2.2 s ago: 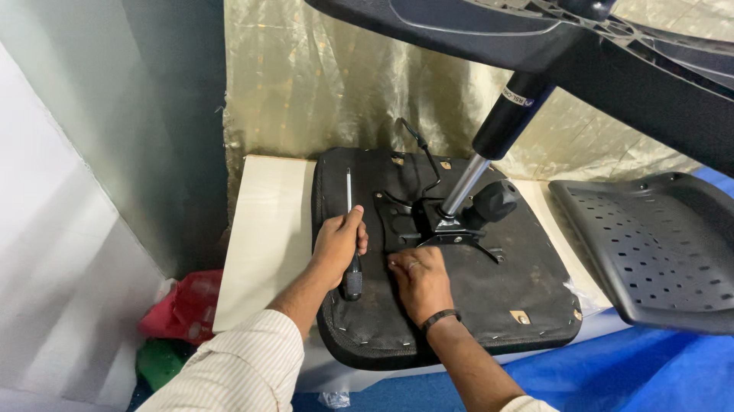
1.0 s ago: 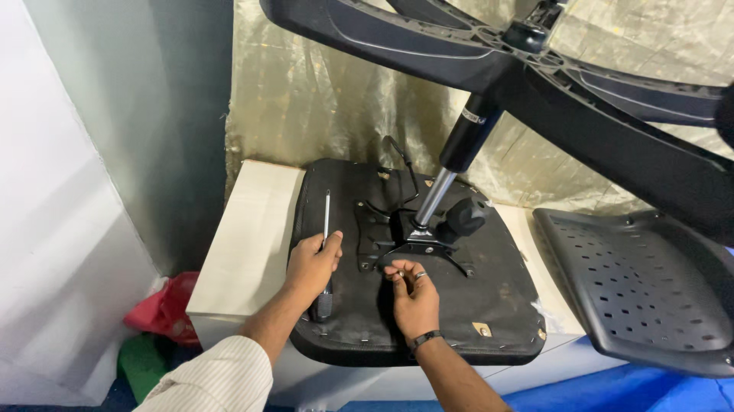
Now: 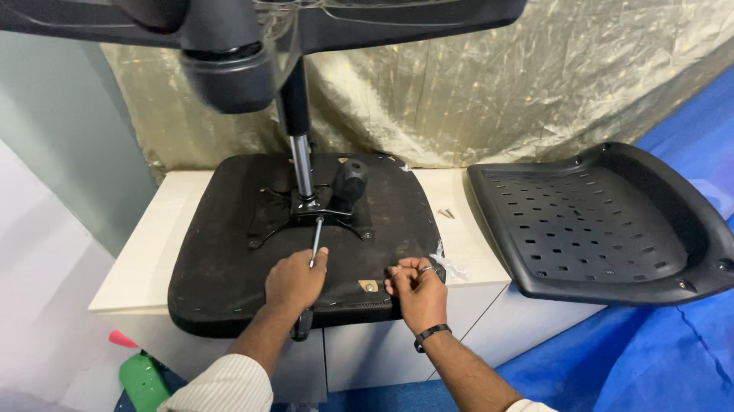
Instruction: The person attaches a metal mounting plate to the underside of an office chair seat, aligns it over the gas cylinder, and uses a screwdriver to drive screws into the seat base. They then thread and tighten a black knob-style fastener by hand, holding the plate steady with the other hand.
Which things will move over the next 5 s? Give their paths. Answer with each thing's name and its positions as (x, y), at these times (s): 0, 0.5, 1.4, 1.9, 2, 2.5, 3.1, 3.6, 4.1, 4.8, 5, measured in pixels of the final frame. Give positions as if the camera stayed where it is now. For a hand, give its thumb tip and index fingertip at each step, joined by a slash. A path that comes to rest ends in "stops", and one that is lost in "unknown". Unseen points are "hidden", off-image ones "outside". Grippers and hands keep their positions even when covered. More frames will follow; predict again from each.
black-handled screwdriver: (309, 292) (354, 303) (342, 299) (344, 292) (345, 292) (353, 288) (361, 281) (360, 254) (414, 222) (417, 201) (409, 188)
small metal screw: (397, 268) (425, 257) (427, 253) (426, 247) (497, 281) stops
left hand: (324, 250)/(318, 272) (371, 257)/(366, 282) (363, 258)/(355, 275) (362, 249)/(358, 264) (362, 250)/(358, 265) (366, 246)/(357, 256) (362, 239)/(351, 256) (351, 233)/(350, 239) (348, 238)/(348, 238) (362, 277)/(354, 269) (367, 288)/(356, 280)
right hand: (395, 269)/(398, 267) (413, 265)/(417, 255) (415, 260)/(408, 258) (418, 256)/(413, 253) (418, 263)/(412, 261) (418, 273)/(415, 272) (399, 244)/(398, 240) (379, 277)/(378, 258) (418, 236)/(423, 220) (413, 201)/(433, 171) (405, 190)/(419, 158)

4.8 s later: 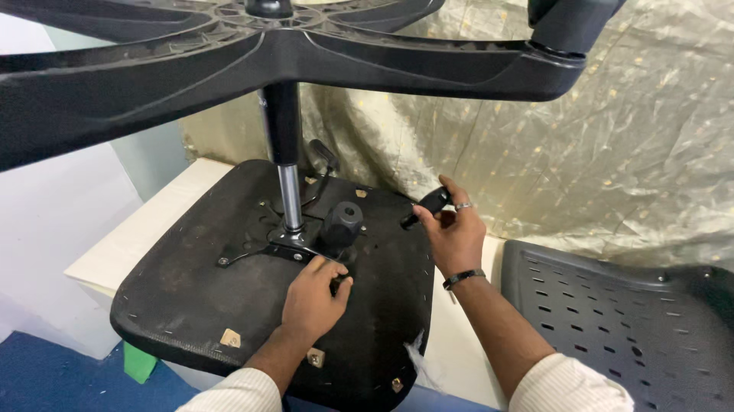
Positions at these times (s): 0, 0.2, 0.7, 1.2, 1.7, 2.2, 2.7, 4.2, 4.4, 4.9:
black-handled screwdriver: (421, 211) (413, 195) (406, 190) (396, 191) (394, 188) (394, 192) (468, 211) (439, 305) (431, 237) (397, 206)
black office chair seat with wheeled base: (287, 275) (287, 275) (287, 275) (287, 275) (287, 275) (287, 275) (287, 275) (290, 299) (294, 312) (291, 306)
left hand: (349, 281)/(344, 271) (355, 293)/(347, 283) (357, 298)/(348, 288) (357, 297)/(348, 287) (357, 298)/(348, 288) (357, 298)/(347, 288) (303, 243)/(277, 229) (354, 262)/(300, 217) (354, 301)/(309, 243) (336, 297)/(289, 258)
right hand: (417, 210)/(445, 180) (407, 196)/(429, 164) (404, 190)/(427, 155) (399, 190)/(402, 154) (397, 174)/(403, 149) (407, 170)/(402, 157) (450, 184)/(457, 175) (421, 294)/(415, 265) (421, 228)/(426, 194) (390, 202)/(407, 165)

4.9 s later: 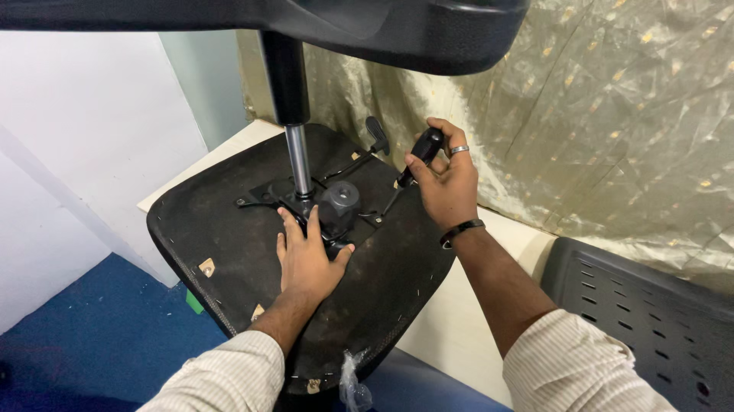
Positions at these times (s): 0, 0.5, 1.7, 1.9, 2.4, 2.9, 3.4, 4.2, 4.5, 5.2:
black-handled screwdriver: (415, 164) (405, 169) (401, 173) (400, 170) (398, 171) (392, 173) (390, 172) (395, 175) (392, 174) (398, 178)
left hand: (352, 250)/(312, 207) (347, 244)/(298, 199) (344, 242)/(299, 199) (346, 242)/(301, 200) (349, 244)/(310, 203) (350, 243)/(323, 203) (346, 241)/(322, 203) (335, 233)/(286, 187) (341, 233)/(288, 185) (343, 242)/(293, 191)
right hand: (409, 159)/(430, 121) (400, 165)/(412, 124) (406, 146)/(411, 134) (412, 138)/(412, 124) (405, 133)/(409, 130) (398, 136)/(404, 133) (397, 135)/(402, 129) (401, 147)/(410, 135) (396, 154)/(400, 138) (394, 157)/(408, 142)

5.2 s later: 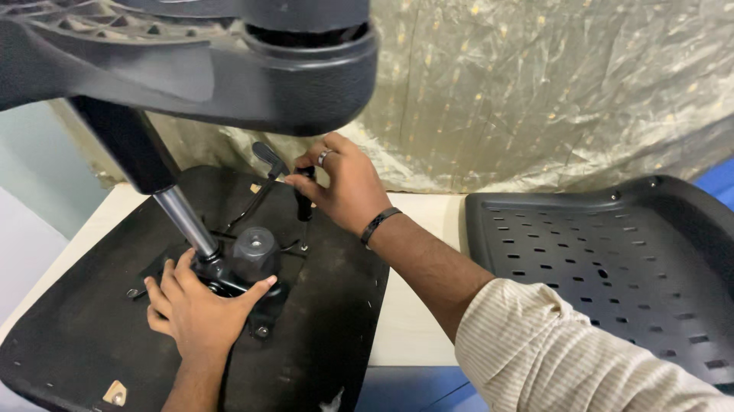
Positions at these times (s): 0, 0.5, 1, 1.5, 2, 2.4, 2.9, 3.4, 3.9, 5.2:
black-handled screwdriver: (304, 200) (313, 204) (308, 199) (300, 210) (295, 210) (294, 208) (286, 203) (295, 206) (294, 205) (287, 208)
left hand: (269, 282)/(189, 251) (267, 283)/(189, 251) (265, 283)/(186, 250) (269, 281)/(186, 248) (265, 281)/(168, 246) (274, 294)/(191, 240) (271, 289)/(220, 241) (268, 289)/(229, 251) stops
right hand: (292, 181)/(301, 162) (303, 185)/(321, 172) (308, 181)/(308, 154) (288, 180)/(308, 177) (285, 185)/(292, 177) (289, 184)/(283, 172) (281, 175)/(277, 158) (296, 170)/(295, 166) (290, 172)/(290, 163) (274, 174)/(274, 173)

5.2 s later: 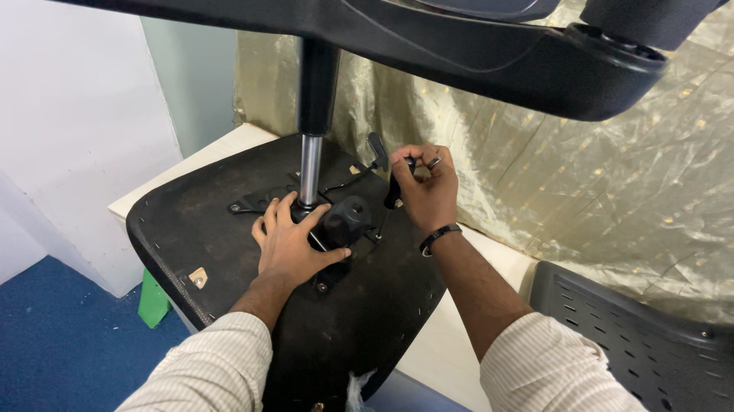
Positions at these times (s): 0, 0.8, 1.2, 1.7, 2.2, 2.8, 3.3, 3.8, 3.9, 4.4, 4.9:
left hand: (345, 258)/(327, 212) (344, 259)/(326, 213) (345, 258)/(326, 213) (345, 258)/(326, 213) (345, 257)/(327, 212) (343, 258)/(326, 212) (347, 255)/(327, 212) (347, 252)/(314, 203) (346, 251)/(304, 199) (347, 251)/(293, 192) (270, 216)/(272, 200)

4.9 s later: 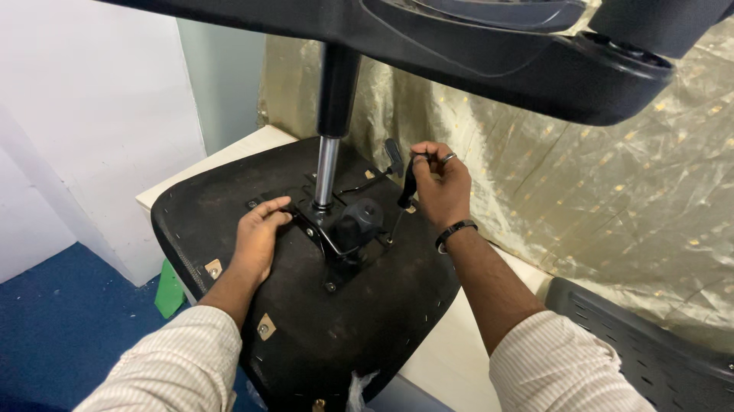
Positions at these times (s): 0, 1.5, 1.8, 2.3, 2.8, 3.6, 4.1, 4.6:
left hand: (288, 215)/(290, 200) (320, 221)/(303, 226) (321, 221)/(304, 228) (320, 221)/(303, 227) (321, 221)/(303, 226) (353, 269)/(314, 205) (344, 261)/(310, 205) (344, 258)/(303, 208)
right hand: (418, 157)/(413, 150) (427, 161)/(425, 151) (423, 159)/(423, 151) (431, 160)/(430, 148) (435, 162)/(429, 151) (421, 160)/(423, 151) (417, 156)/(415, 144) (413, 157)/(414, 147)

